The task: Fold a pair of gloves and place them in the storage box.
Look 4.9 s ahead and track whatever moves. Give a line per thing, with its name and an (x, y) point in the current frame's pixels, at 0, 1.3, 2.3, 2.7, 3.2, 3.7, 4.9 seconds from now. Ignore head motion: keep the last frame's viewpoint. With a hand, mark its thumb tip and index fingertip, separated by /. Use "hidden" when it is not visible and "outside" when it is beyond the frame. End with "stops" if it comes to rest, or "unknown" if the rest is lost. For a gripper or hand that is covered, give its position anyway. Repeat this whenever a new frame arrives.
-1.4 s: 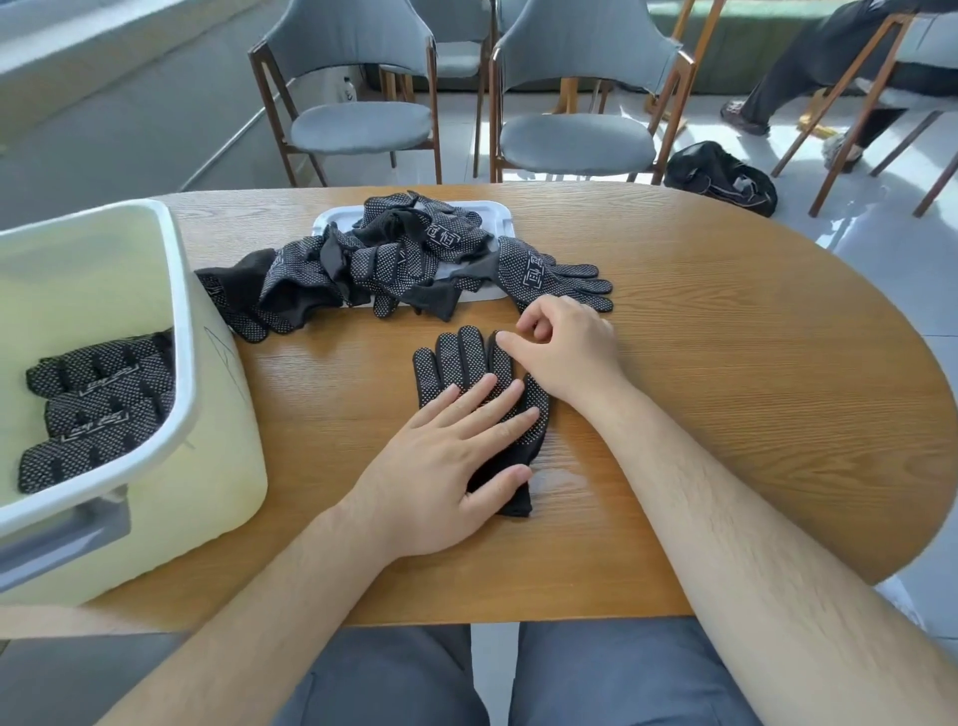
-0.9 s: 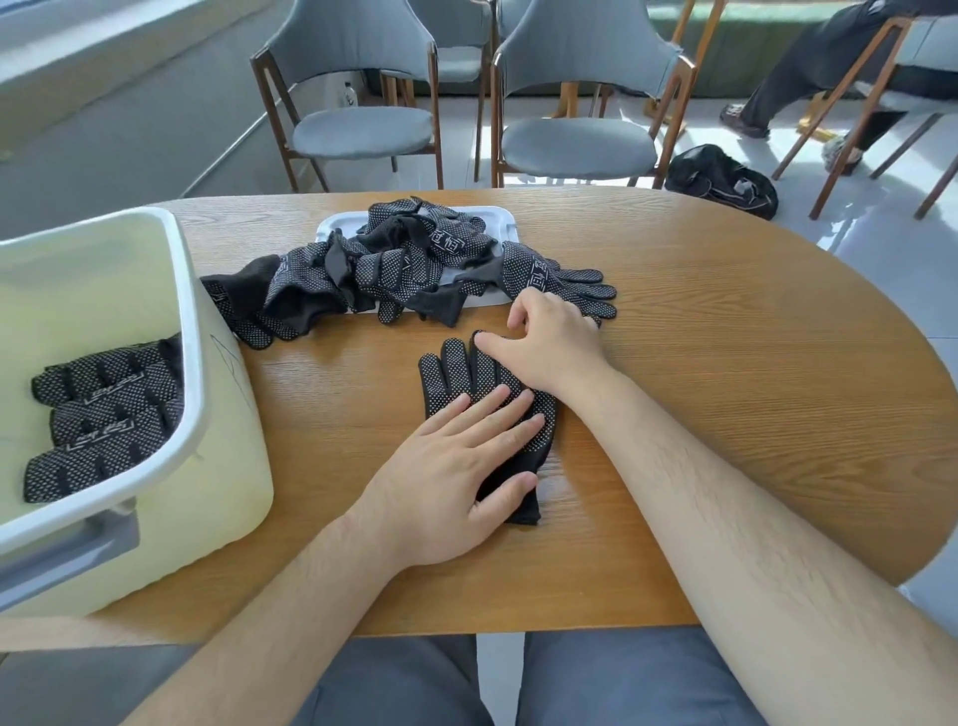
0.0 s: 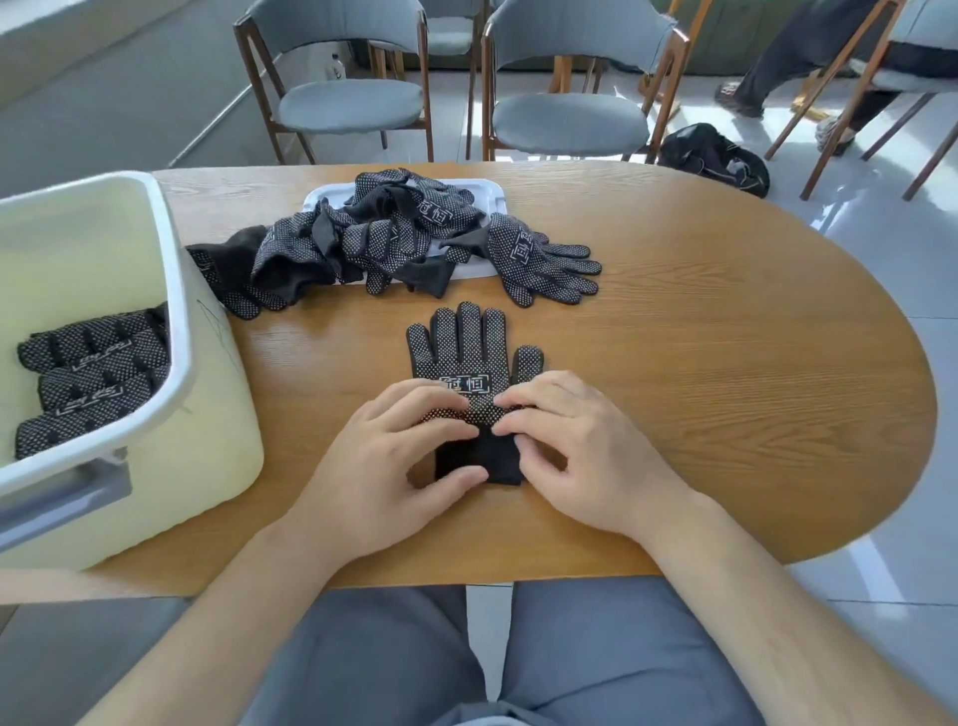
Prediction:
pair of black dotted gloves: (472, 389) (471, 385) (488, 407) (484, 412) (493, 391) (482, 380) (382, 256)
left hand: (482, 469)/(473, 430) (459, 404)/(463, 397) (474, 417)/(469, 407) (474, 437)/(475, 405) (488, 419)/(473, 380) (441, 379)/(421, 359) (354, 263)/(357, 218)
right hand: (523, 433)/(501, 427) (507, 405)/(495, 386) (519, 414)/(513, 396) (526, 433)/(512, 401) (522, 355)/(535, 367) (499, 355)/(510, 351) (394, 236)/(394, 207)

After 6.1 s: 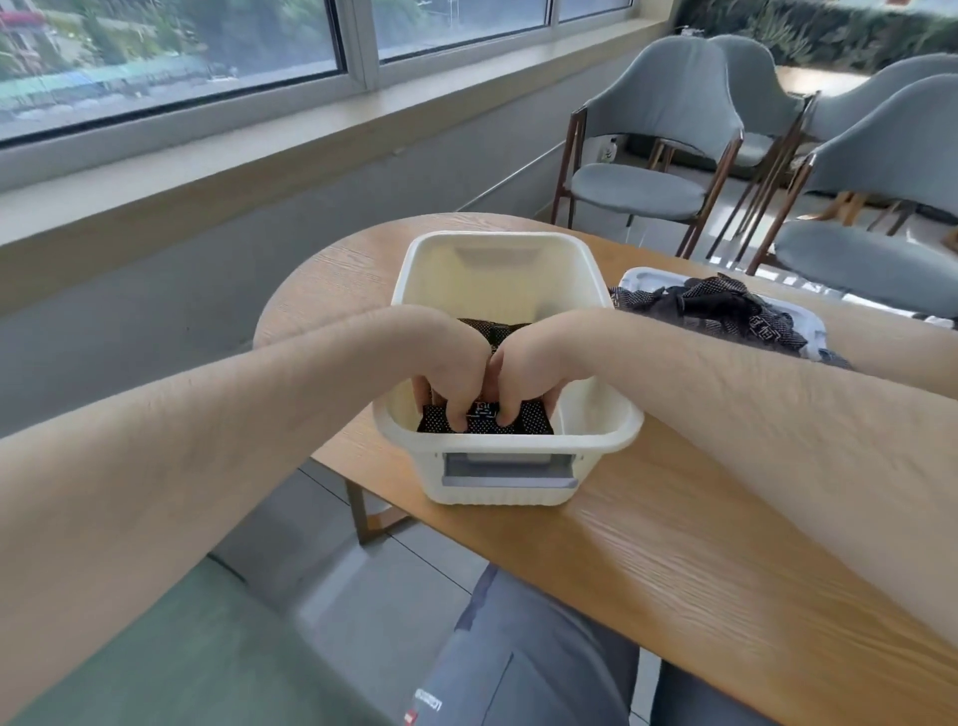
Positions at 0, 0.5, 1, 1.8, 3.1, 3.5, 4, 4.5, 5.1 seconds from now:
black dotted glove: (865, 410) (865, 410) (865, 410) (865, 410) (861, 390) (888, 425) (858, 351) (767, 471) (748, 533)
black dotted glove: hidden hidden hidden hidden hidden hidden (918, 428) (918, 428) (874, 409)
right hand: (503, 423)/(491, 401) (492, 421)/(511, 401) (551, 297)/(574, 322) (862, 452)/(857, 453) (920, 404)/(949, 370) outside (948, 354)/(949, 339) (822, 553)/(815, 538) (862, 418)/(865, 404)

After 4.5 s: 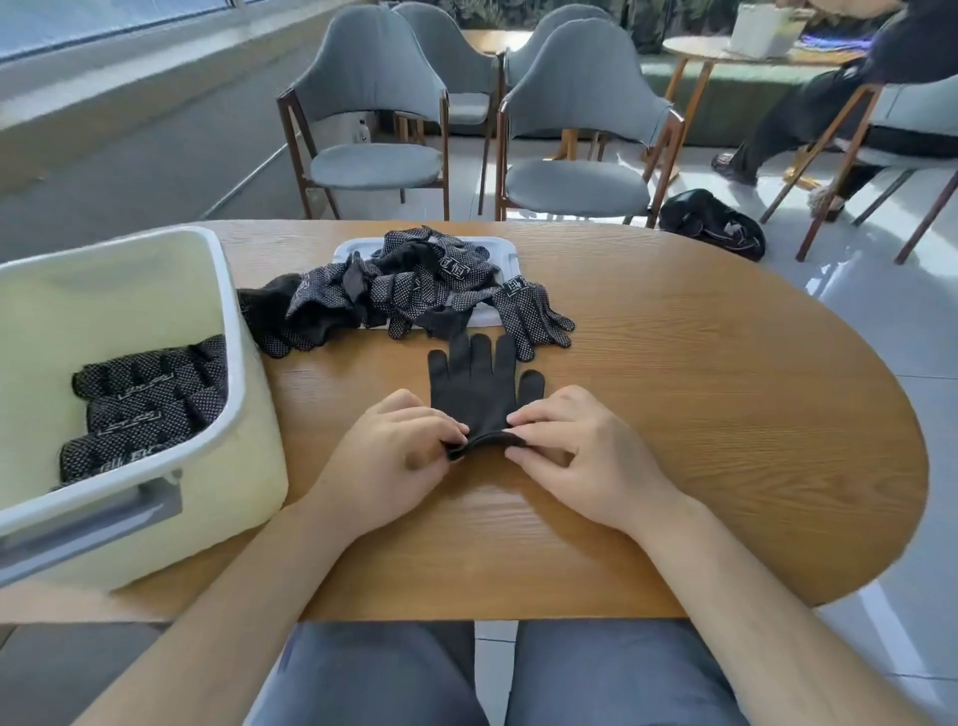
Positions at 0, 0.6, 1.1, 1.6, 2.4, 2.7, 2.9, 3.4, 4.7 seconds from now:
black dotted glove: (482, 392) (487, 453) (487, 453) (487, 453) (487, 453) (487, 453) (487, 453) (487, 453) (493, 342)
black dotted glove: (525, 313) (524, 308) (550, 273) (550, 310) (511, 351) (501, 356) (490, 368) (470, 355) (494, 328)
left hand: (444, 458)/(460, 444) (491, 320)/(492, 313) (524, 293)/(510, 271) (529, 272)/(538, 268) (497, 306)/(512, 296) (476, 298)/(467, 300) (465, 292)/(457, 299) (465, 394)/(469, 379) (477, 307)/(433, 303)
right hand: (512, 448)/(505, 438) (529, 318)/(537, 305) (562, 292)/(557, 284) (565, 306)/(555, 279) (536, 328)/(544, 263) (514, 300)/(501, 302) (499, 297)/(513, 326) (518, 368)/(507, 359) (517, 311)/(534, 297)

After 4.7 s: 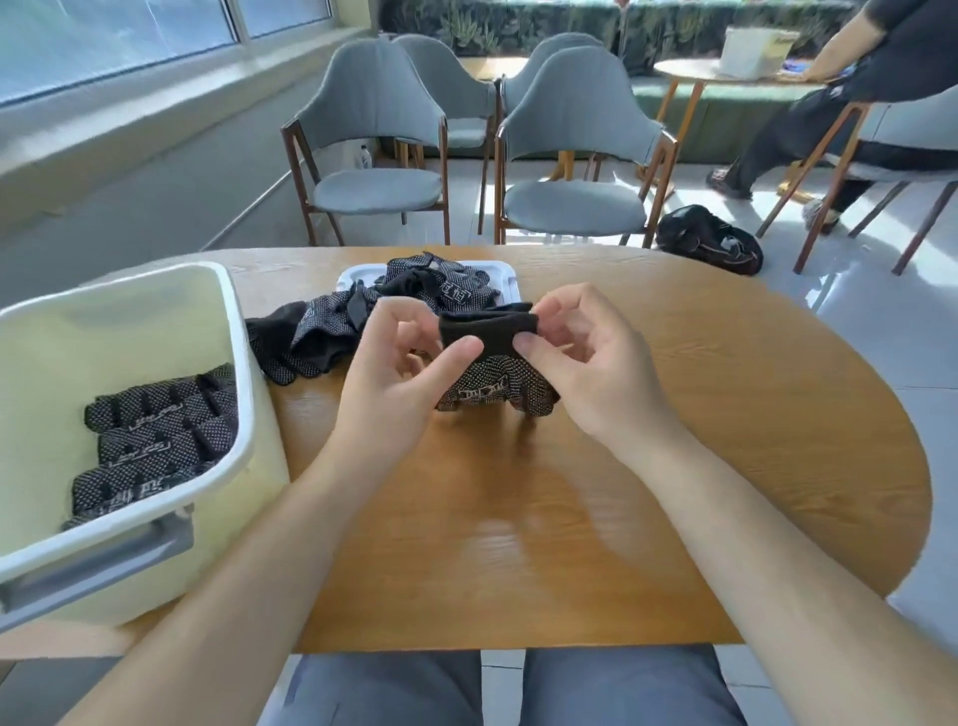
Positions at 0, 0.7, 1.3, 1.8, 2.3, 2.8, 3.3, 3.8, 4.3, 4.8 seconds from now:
black dotted glove: (494, 367) (494, 354) (511, 360) (507, 375) (492, 383) (506, 445) (506, 440) (507, 439) (509, 437) (515, 435)
black dotted glove: (494, 356) (488, 339) (504, 347) (507, 367) (491, 375) (503, 436) (504, 432) (506, 432) (508, 431) (514, 428)
left hand: (477, 337)/(435, 333) (470, 284)/(466, 280) (474, 278)/(458, 295) (491, 293)/(482, 289) (485, 429)/(478, 422) (498, 516)/(483, 507) (536, 473)/(532, 454) (535, 479)/(533, 458) (535, 473)/(535, 457) (566, 512)/(549, 466)
right hand: (516, 338)/(533, 325) (534, 277)/(534, 293) (543, 275)/(544, 292) (526, 299)/(531, 288) (530, 426)/(532, 412) (555, 429)/(551, 429) (542, 406)/(547, 408) (543, 380)/(541, 371) (523, 368)/(523, 370) (533, 372)/(532, 370)

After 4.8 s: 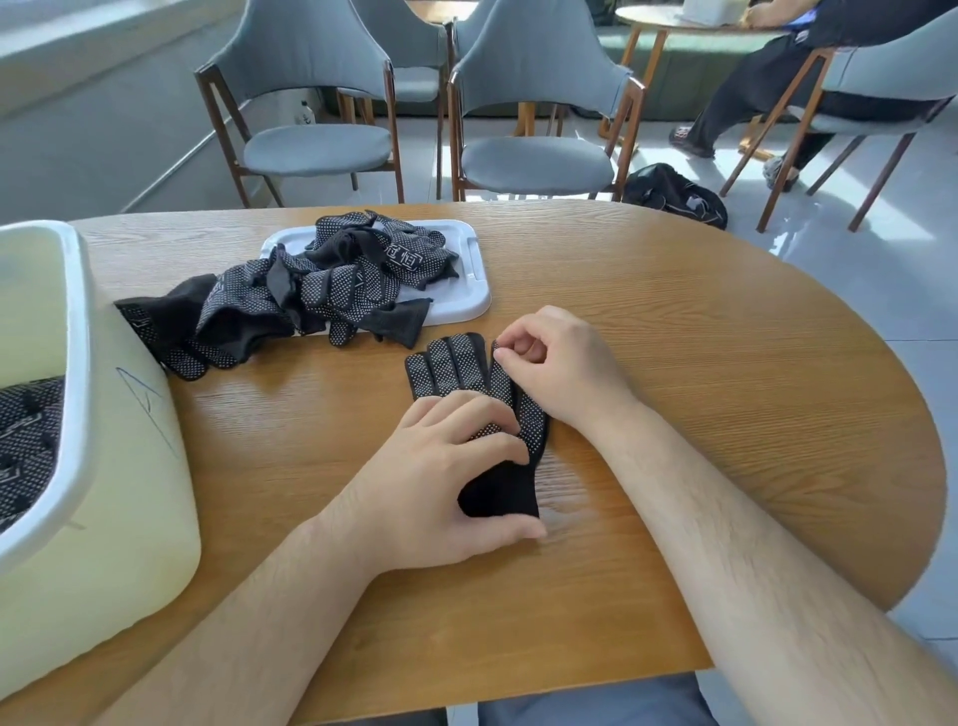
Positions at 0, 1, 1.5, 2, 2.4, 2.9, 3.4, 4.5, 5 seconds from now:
left hand: (548, 523)/(524, 465) (505, 447)/(498, 427) (498, 455)/(495, 441) (473, 482)/(476, 447) (473, 484)/(471, 455) (469, 474)/(458, 429) (481, 480)/(477, 422) (531, 483)/(531, 444) (515, 481)/(534, 436)
right hand: (501, 350)/(500, 347) (472, 340)/(473, 339) (432, 354)/(436, 357) (419, 351)/(421, 347) (416, 364)/(421, 364) (455, 334)/(457, 326) (495, 329)/(496, 329) (521, 369)/(542, 361) (494, 328)/(521, 317)

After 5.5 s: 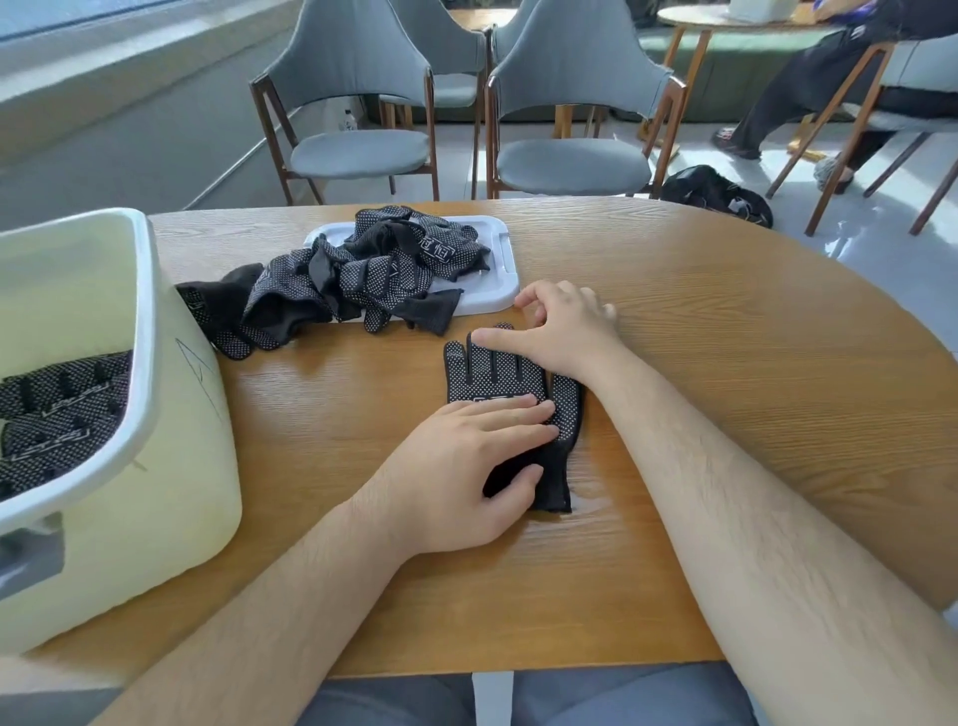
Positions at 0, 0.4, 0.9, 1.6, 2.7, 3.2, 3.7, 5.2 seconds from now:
left hand: (532, 469)/(554, 429) (531, 467)/(554, 432) (497, 440)/(517, 414) (510, 521)/(501, 477) (495, 461)/(482, 427) (499, 485)/(488, 450) (487, 472)/(489, 443) (486, 397)/(486, 395)
right hand: (474, 330)/(515, 307) (442, 348)/(508, 304) (542, 316)/(546, 303) (549, 462)/(532, 437) (528, 466)/(518, 435) (532, 484)/(530, 454) (556, 454)/(537, 432) (556, 384)/(563, 404)

